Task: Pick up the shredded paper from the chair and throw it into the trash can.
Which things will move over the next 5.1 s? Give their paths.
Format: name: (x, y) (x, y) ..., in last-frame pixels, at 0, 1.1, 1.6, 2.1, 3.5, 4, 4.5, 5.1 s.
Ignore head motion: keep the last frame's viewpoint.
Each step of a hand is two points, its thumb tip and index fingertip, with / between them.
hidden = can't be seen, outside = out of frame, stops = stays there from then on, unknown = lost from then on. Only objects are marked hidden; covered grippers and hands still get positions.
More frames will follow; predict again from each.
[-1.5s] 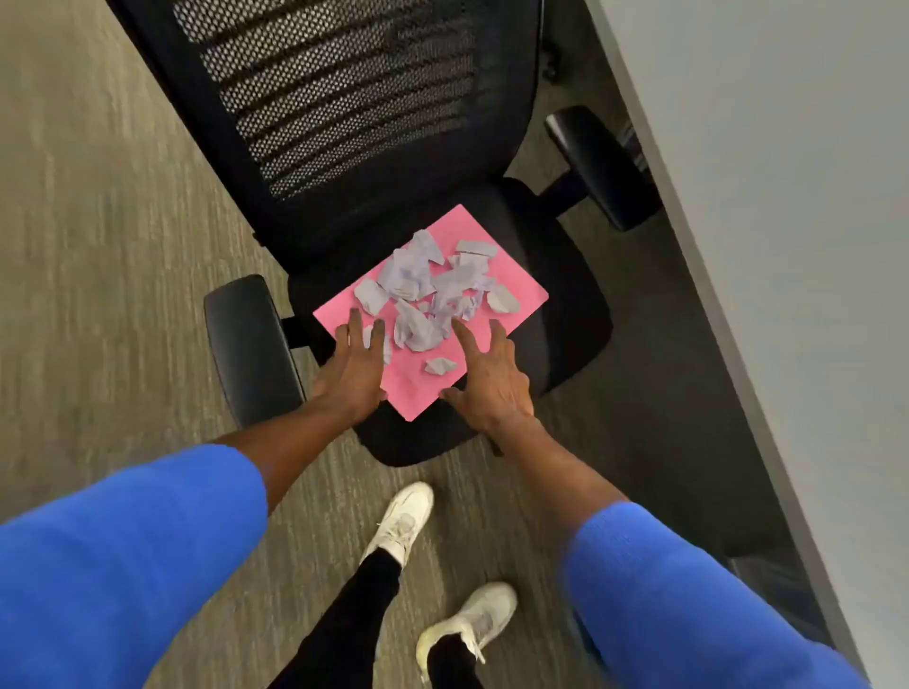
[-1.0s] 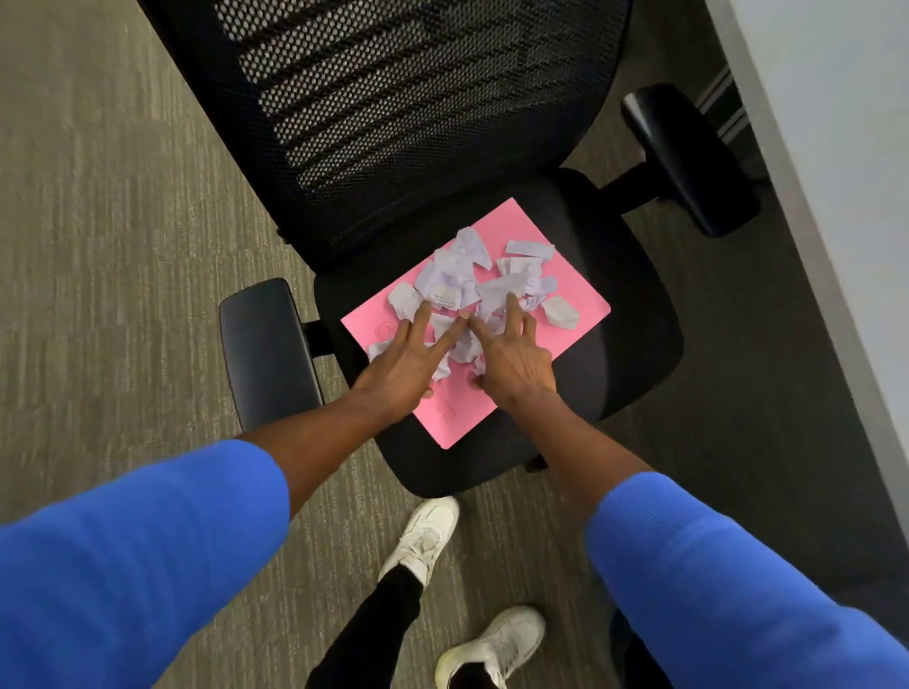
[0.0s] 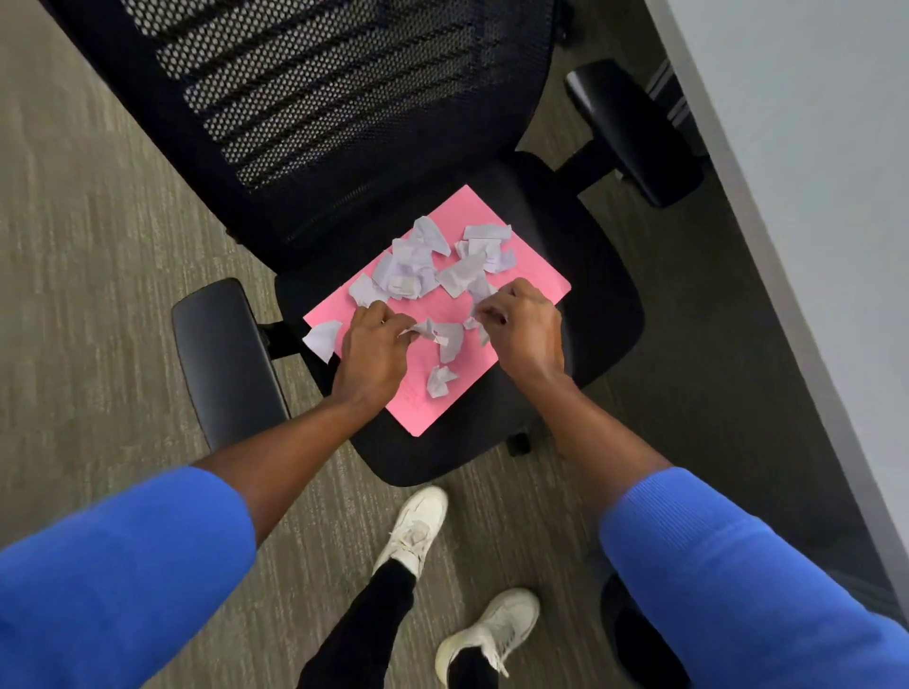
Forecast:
handful of white paper scraps: (418, 330) (680, 621) (693, 648) (672, 622) hidden hidden hidden hidden
handful of white paper scraps: (480, 324) (707, 659) (713, 673) (685, 635) hidden hidden hidden hidden
handful of white paper scraps: (369, 290) (369, 290) (369, 290) (369, 290) (369, 290) (369, 290) (371, 295) (390, 287)
left hand: (408, 331)/(408, 322) (663, 625)/(651, 610) (691, 653)/(675, 624) (683, 670)/(665, 670) (422, 345)/(322, 334) (347, 351)/(331, 328) (367, 317)/(352, 308) (398, 313)/(395, 277)
right hand: (485, 316)/(482, 308) (690, 658)/(690, 656) (696, 671)/(701, 673) (694, 680)/(695, 667) (478, 359)/(536, 297) (440, 344)/(470, 284) (424, 358)/(453, 297) (432, 352)/(428, 274)

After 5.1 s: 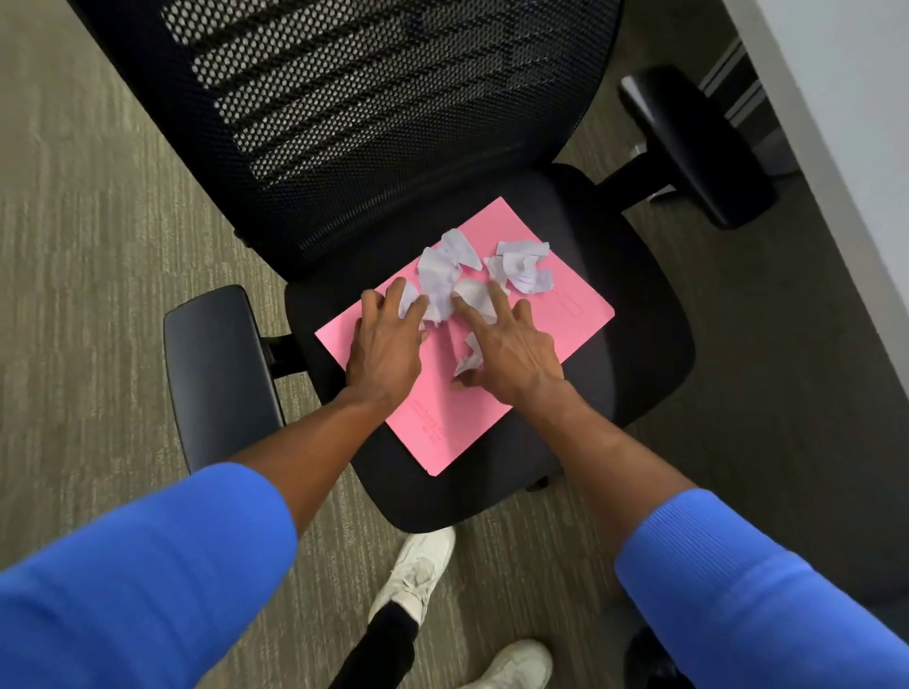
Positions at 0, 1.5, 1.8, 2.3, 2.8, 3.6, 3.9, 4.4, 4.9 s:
handful of white paper scraps: (412, 303) (576, 415) (668, 548) outside outside hidden hidden hidden hidden
handful of white paper scraps: (472, 352) (633, 463) (687, 615) outside outside hidden hidden hidden hidden
handful of white paper scraps: (442, 270) (442, 270) (442, 270) (442, 270) (442, 270) (442, 270) (442, 270) (442, 270) (448, 300)
left hand: (420, 332)/(419, 293) (565, 437)/(568, 426) (660, 564)/(661, 559) outside outside (639, 667)/(635, 652) (561, 545)/(553, 532) (430, 399)/(397, 365) (484, 349)/(416, 280)
right hand: (456, 378)/(457, 291) (627, 479)/(630, 469) (687, 632)/(687, 622) outside outside (693, 673)/(723, 652) (667, 575)/(703, 545) (539, 409)/(580, 355) (509, 353)/(516, 253)

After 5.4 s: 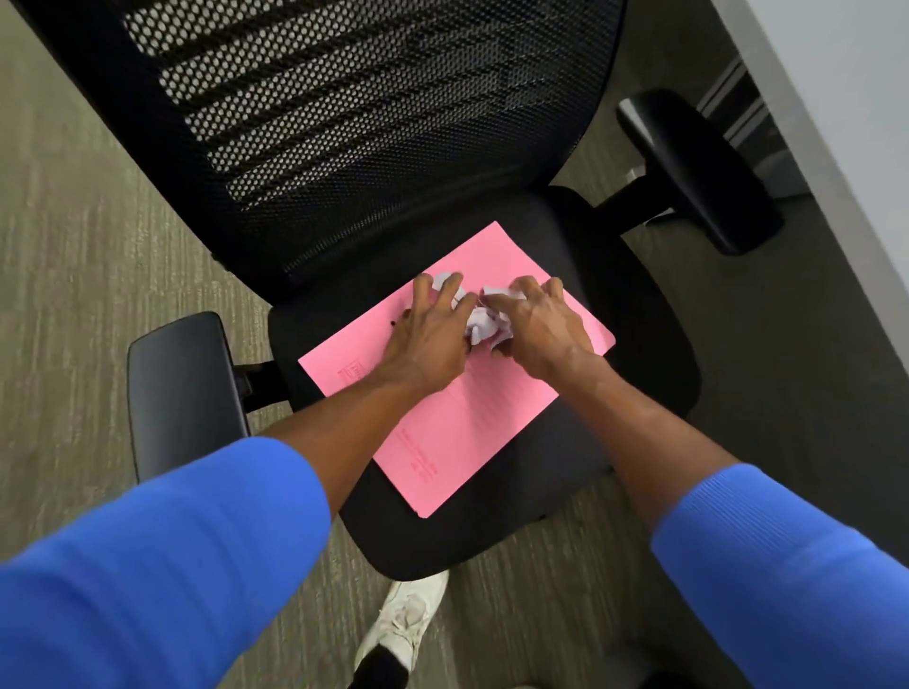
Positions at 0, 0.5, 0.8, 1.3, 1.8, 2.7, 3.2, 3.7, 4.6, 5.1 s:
handful of white paper scraps: (454, 298) (463, 325) (447, 315) (447, 326) (456, 339) (707, 615) outside outside outside hidden
handful of white paper scraps: (500, 310) (531, 323) (557, 319) (490, 319) (506, 345) (724, 688) outside outside outside hidden
left hand: (466, 343)/(471, 292) (453, 336)/(466, 312) (432, 328)/(431, 305) (433, 341)/(432, 321) (446, 349)/(445, 337) (685, 626)/(673, 626) outside outside outside (643, 629)/(635, 625)
right hand: (500, 344)/(487, 293) (541, 342)/(531, 326) (540, 336)/(547, 326) (482, 350)/(492, 311) (506, 359)/(510, 352) outside/(721, 688) outside outside outside outside

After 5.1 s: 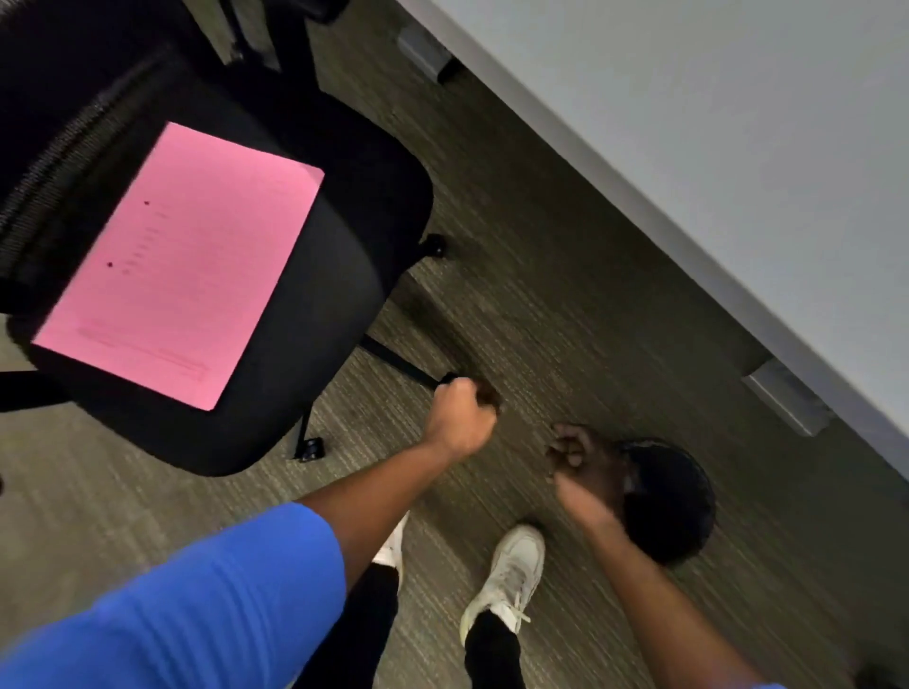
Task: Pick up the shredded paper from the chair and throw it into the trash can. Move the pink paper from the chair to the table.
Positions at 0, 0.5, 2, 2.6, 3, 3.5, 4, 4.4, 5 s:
pink paper folder: (185, 264) (185, 264) (195, 291) (414, 86) hidden hidden hidden outside outside
left hand: (485, 406)/(483, 408) (282, 264)/(294, 269) (82, 388)/(71, 368) outside unknown
right hand: (552, 457)/(550, 433) (409, 378)/(401, 354) (324, 370)/(330, 283) unknown

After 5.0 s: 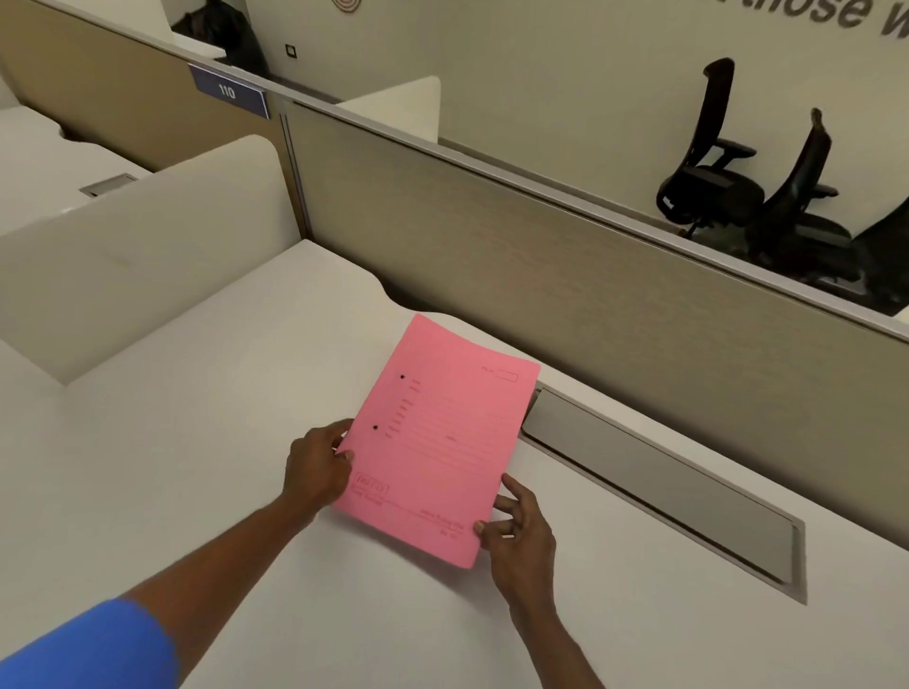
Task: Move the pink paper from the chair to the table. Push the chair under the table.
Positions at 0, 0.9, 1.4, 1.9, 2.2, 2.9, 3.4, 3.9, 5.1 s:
pink paper folder: (438, 435) (456, 400) (456, 400) (448, 394) stops
left hand: (341, 456)/(359, 423) (379, 406)/(376, 393) (379, 408)/(366, 379) (318, 527)/(324, 540) outside outside outside unknown
right hand: (478, 530)/(501, 476) (474, 466)/(499, 432) (479, 463)/(498, 449) (450, 600)/(457, 576) outside outside outside unknown

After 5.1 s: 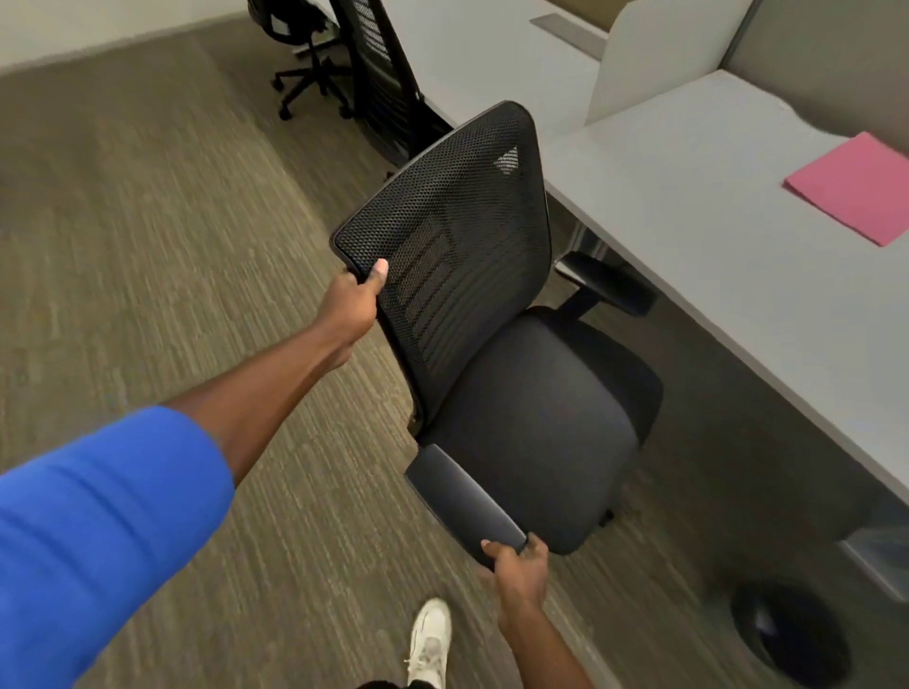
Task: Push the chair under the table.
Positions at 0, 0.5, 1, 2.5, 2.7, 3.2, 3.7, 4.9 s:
black mesh office chair: (490, 355) (474, 384) (473, 393) (531, 428) (543, 428) (589, 414) (638, 411) (685, 402)
left hand: (384, 262)/(391, 281) (396, 354)/(401, 369) (355, 426)/(402, 427) (411, 328)/(412, 289) (441, 328)/(441, 285) (541, 316)/(535, 274) (669, 308)/(642, 270) (776, 279)/(731, 248)
right hand: (485, 550)/(519, 534) (559, 570)/(603, 555) (534, 562)/(581, 528) (479, 496)/(558, 498) (520, 491)/(596, 493) (640, 468)/(710, 471) (797, 448)/(859, 451) outside

